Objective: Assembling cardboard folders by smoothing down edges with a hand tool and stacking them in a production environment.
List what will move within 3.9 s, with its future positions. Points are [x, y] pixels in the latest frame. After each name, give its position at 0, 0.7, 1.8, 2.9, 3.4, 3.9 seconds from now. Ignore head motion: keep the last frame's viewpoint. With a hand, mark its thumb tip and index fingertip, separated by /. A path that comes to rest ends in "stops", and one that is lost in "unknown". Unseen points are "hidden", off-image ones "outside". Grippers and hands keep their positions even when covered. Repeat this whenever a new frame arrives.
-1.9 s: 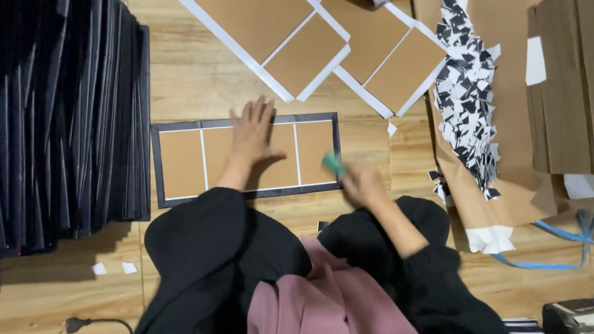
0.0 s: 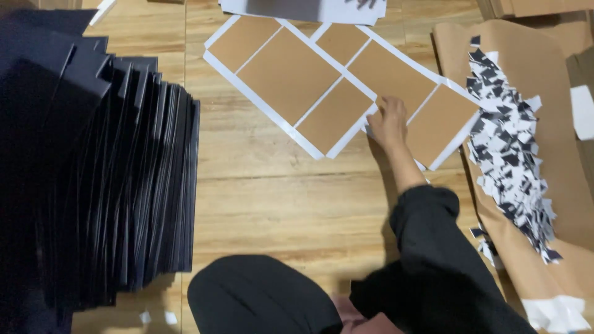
black-covered cardboard folder: [394, 88] [393, 99] [383, 121] [292, 181] [286, 182] [290, 187]
white-edged cardboard folder blank: [290, 79] [290, 79] [290, 79] [304, 73] [314, 83] [314, 83]
left hand: [52, 201]/[42, 182] [231, 234]/[225, 211] [267, 185]/[265, 178] [306, 176]/[277, 158] [303, 176]/[325, 139] [289, 173]/[314, 145]
right hand: [371, 118]/[384, 100] [437, 114]/[458, 103] outside [352, 120]/[355, 95] [347, 209]/[365, 181] [347, 222]/[351, 198]

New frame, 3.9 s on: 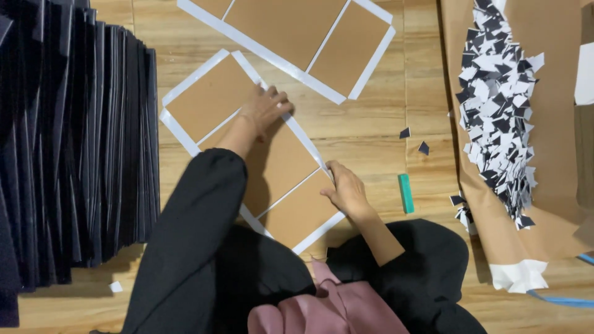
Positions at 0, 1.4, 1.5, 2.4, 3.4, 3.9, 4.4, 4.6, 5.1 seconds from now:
green smoothing tool: [406, 193] [406, 193] [403, 188] [308, 184] [263, 124] [240, 69] [226, 58] [234, 73] [302, 126]
black-covered cardboard folder: [260, 156] [249, 152] [247, 153] [235, 148] [238, 151] [244, 152] [240, 149] stops
left hand: [260, 140]/[288, 108] [291, 175]/[298, 140] [289, 174]/[294, 140] [272, 155]/[280, 129] [240, 114]/[242, 84] [246, 115]/[248, 98] [240, 113]/[239, 99] [234, 108]/[234, 95] [228, 114]/[229, 94]
right hand: [321, 193]/[327, 168] [357, 175]/[376, 162] [395, 193]/[412, 180] [313, 191]/[315, 183] [270, 130]/[270, 125] [243, 79]/[245, 69] [232, 69]/[231, 58] [239, 81]/[239, 72] [303, 128]/[302, 123]

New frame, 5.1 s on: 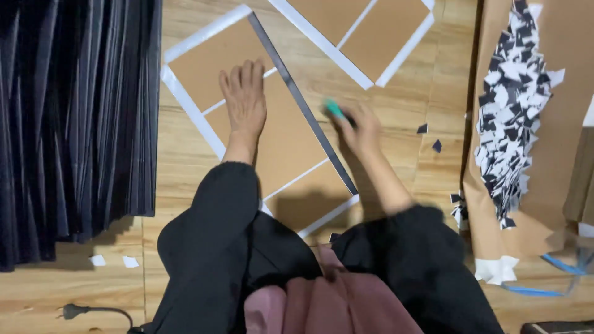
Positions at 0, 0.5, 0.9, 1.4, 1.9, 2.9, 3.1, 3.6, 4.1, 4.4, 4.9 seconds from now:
green smoothing tool: [336, 111] [286, 121] [257, 36] [334, 195] [376, 197] [421, 203] [421, 203] [417, 191] [350, 167] [348, 152] [326, 148]
black-covered cardboard folder: [260, 125] [260, 127] [264, 129] [266, 130] [275, 135] [287, 151] [281, 143] [277, 136] [267, 129] [260, 127] [258, 129]
left hand: [254, 85]/[259, 62] [257, 93]/[252, 68] [259, 94]/[242, 64] [310, 134]/[321, 112] [320, 183]/[340, 158] [257, 112]/[221, 82] [302, 150]/[335, 111] [297, 150]/[313, 118] [298, 149]/[308, 113] [293, 150]/[307, 114] [292, 148]/[304, 109]
right hand: [336, 113]/[335, 108] [288, 127]/[290, 123] [264, 47]/[264, 42] [337, 198]/[338, 190] [381, 202]/[383, 194] [344, 179]/[352, 156] [345, 181]/[353, 156] [411, 196]/[427, 182] [349, 172]/[348, 162] [350, 154]/[346, 146] [330, 151]/[329, 143]

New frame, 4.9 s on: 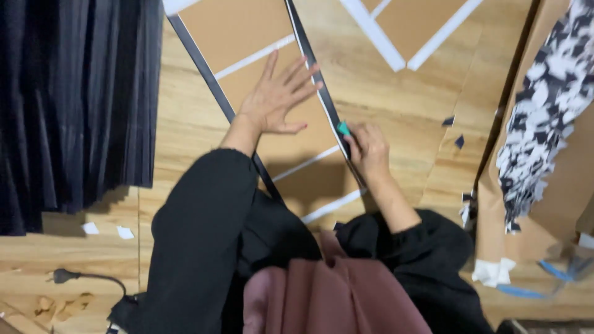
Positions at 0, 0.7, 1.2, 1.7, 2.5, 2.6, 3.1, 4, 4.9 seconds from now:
green smoothing tool: [345, 131] [323, 139] [312, 78] [305, 48] outside outside [283, 23] [378, 192] [489, 171]
black-covered cardboard folder: [271, 100] [269, 102] [269, 106] [273, 107] [271, 103] [273, 103] [280, 103] [285, 114] [288, 145]
left hand: [306, 126]/[325, 83] [299, 101]/[314, 71] [291, 90]/[309, 54] [282, 51]/[297, 19] [272, 45]/outside [271, 42]/outside [265, 38]/[267, 12] [311, 172]/[349, 143] [392, 153]/[381, 99]
right hand: [348, 133]/[348, 125] [321, 145]/[324, 136] [317, 85]/[319, 82] [303, 55]/[309, 51] outside [283, 3]/outside [282, 32]/[288, 18] [372, 198]/[379, 188] [370, 167]/[383, 162]

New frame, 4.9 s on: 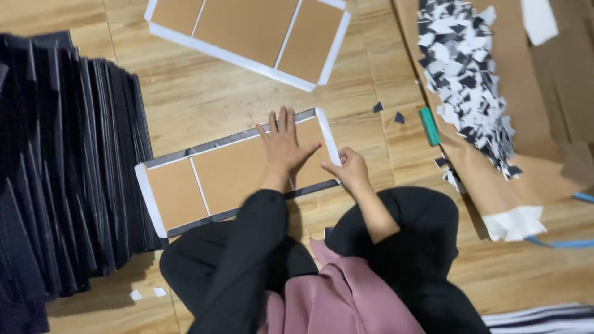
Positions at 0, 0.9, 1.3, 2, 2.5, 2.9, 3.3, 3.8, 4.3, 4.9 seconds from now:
green smoothing tool: [429, 126] [429, 126] [427, 117] [355, 112] [326, 169] [312, 100] [326, 188] [435, 154] [425, 158] [425, 158]
black-covered cardboard folder: [241, 172] [236, 176] [237, 176] [239, 178] [234, 176] [236, 175] [234, 173] [232, 152] [252, 89] [246, 170]
left hand: [320, 145]/[292, 110] [315, 146]/[319, 126] [317, 150]/[316, 126] [315, 152]/[313, 127] [302, 146]/[303, 126] [294, 141]/[289, 112] [303, 149]/[309, 119] [309, 140]/[309, 143] [100, 97]/[65, 53] [309, 184]/[341, 143]
right hand: [322, 166]/[336, 159] [333, 161]/[328, 145] [423, 124]/[434, 112] [349, 120]/[355, 104] [325, 173]/[326, 166] [311, 110]/[314, 99] [326, 194]/[324, 183] [391, 161]/[423, 152] [443, 157]/[384, 133] [330, 169]/[333, 151]

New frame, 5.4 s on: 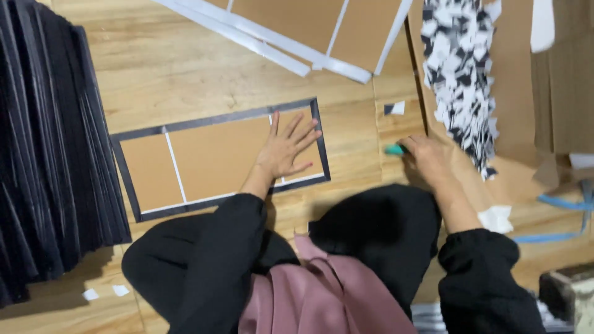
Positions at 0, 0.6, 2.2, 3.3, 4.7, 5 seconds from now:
green smoothing tool: [397, 149] [322, 158] [375, 170] stops
black-covered cardboard folder: [223, 158] [223, 158] [252, 173] outside hidden hidden
white-edged cardboard folder blank: [292, 17] [292, 17] [292, 17] [295, 1] [224, 137] [219, 133]
left hand: [313, 162]/[322, 131] [310, 159]/[314, 127] [197, 191]/[180, 152] outside [222, 120]/[248, 86] [213, 118]/[221, 76]
right hand: [404, 157]/[402, 147] [327, 168]/[329, 161] [309, 179]/[320, 168] [366, 47]/[381, 52] [300, 165]/[290, 138] [311, 153]/[288, 136]

